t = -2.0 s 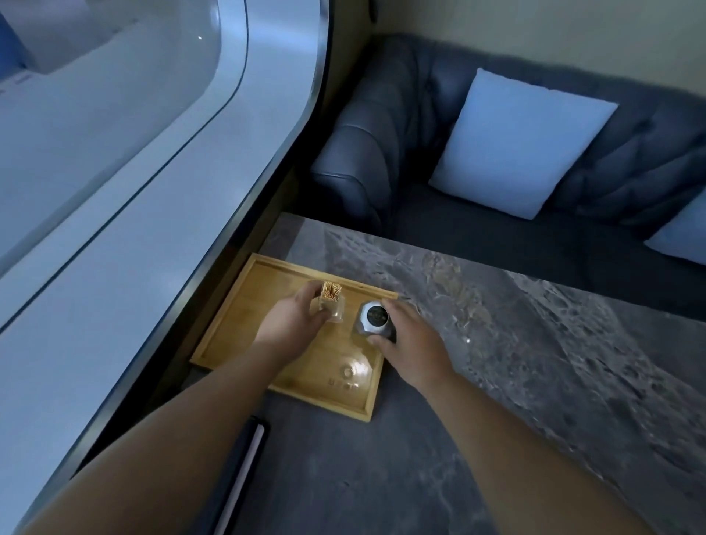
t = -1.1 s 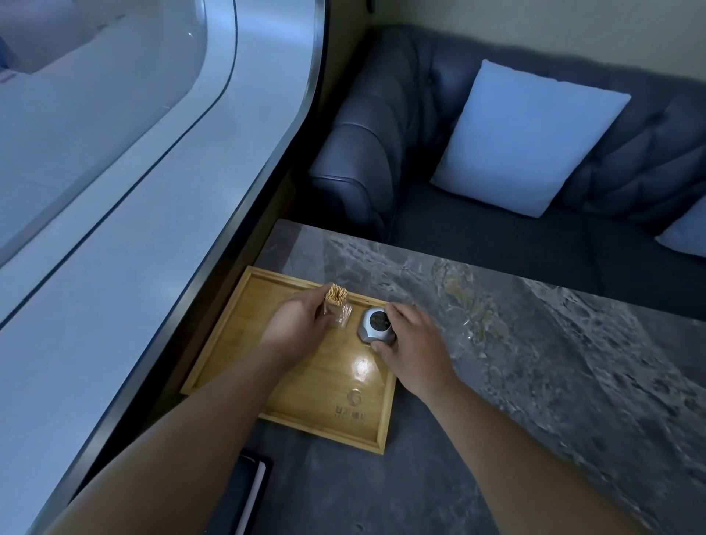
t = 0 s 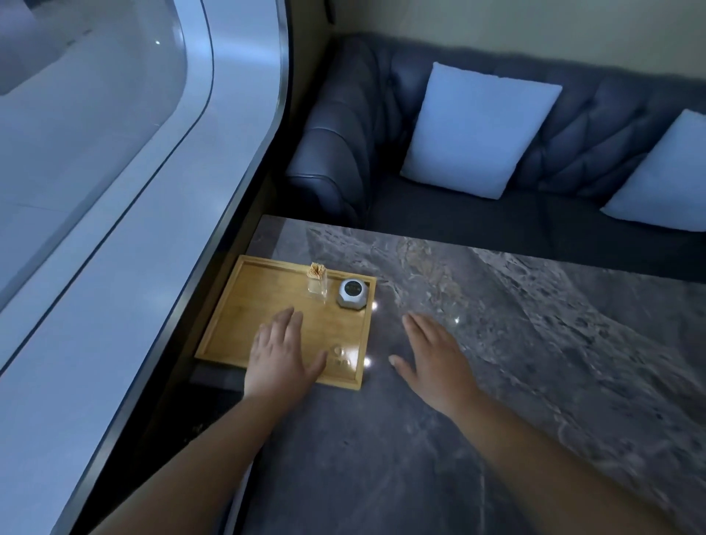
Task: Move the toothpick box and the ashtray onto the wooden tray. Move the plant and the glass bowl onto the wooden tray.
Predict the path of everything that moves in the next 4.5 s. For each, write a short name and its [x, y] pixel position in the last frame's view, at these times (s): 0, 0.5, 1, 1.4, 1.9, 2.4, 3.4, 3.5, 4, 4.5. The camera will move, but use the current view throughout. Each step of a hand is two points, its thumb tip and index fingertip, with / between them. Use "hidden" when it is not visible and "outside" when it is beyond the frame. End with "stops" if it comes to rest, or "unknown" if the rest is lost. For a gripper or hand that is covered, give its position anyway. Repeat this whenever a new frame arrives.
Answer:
left hand: [325, 348]/[298, 311] [442, 458]/[420, 396] outside/[582, 495] outside outside outside outside outside outside outside
right hand: [392, 354]/[407, 313] [493, 480]/[509, 427] outside outside outside outside outside outside outside outside

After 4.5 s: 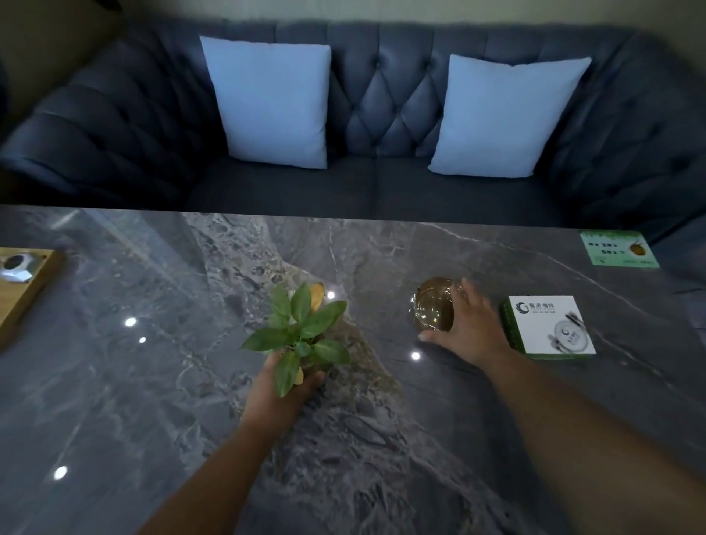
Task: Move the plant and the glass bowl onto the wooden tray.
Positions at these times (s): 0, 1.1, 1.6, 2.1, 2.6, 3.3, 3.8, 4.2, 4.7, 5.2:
green plant in glass vase: [299, 340] [45, 436] outside outside outside outside outside outside outside outside
amber glass bowl: [438, 307] [284, 462] [133, 469] outside outside outside outside stops
left hand: [325, 375]/[309, 354] [101, 478]/[86, 438] outside outside outside outside outside outside outside outside
right hand: [417, 335]/[454, 283] [235, 531]/[303, 422] outside/[149, 414] outside outside outside outside outside outside outside

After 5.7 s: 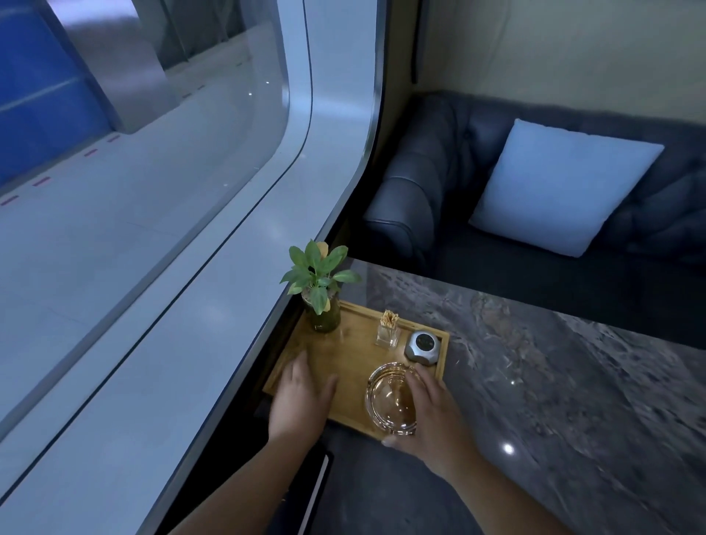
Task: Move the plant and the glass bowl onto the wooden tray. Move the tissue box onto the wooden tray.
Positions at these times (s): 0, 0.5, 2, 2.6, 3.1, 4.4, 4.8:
left hand: [335, 373]/[302, 346] [372, 486]/[360, 418] outside outside outside outside outside
right hand: [379, 441]/[406, 367] [443, 498]/[462, 431] outside outside outside outside outside

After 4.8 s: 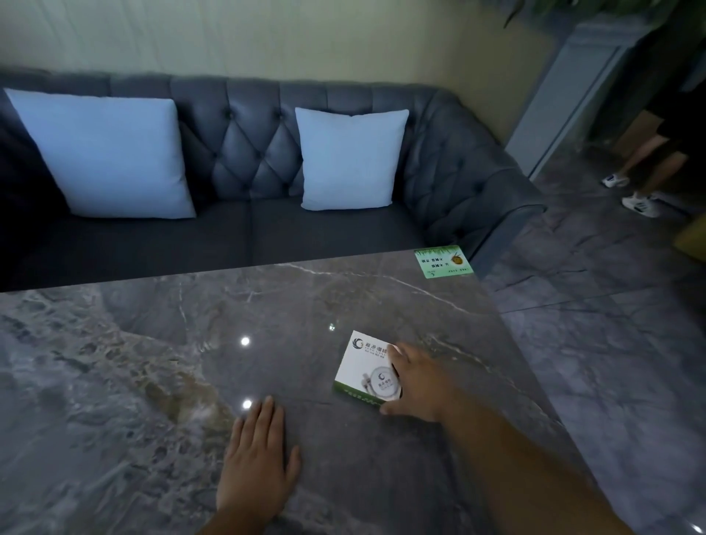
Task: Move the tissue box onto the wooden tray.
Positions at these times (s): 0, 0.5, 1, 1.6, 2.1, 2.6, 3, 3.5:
white and green tissue box: [372, 368] [351, 371] [237, 420] outside outside outside outside outside
left hand: [295, 451]/[275, 423] [277, 446]/[252, 436] [136, 502]/[109, 452] outside outside outside outside outside
right hand: [378, 410]/[390, 342] [357, 417]/[378, 341] [247, 476]/[272, 371] outside outside outside outside outside

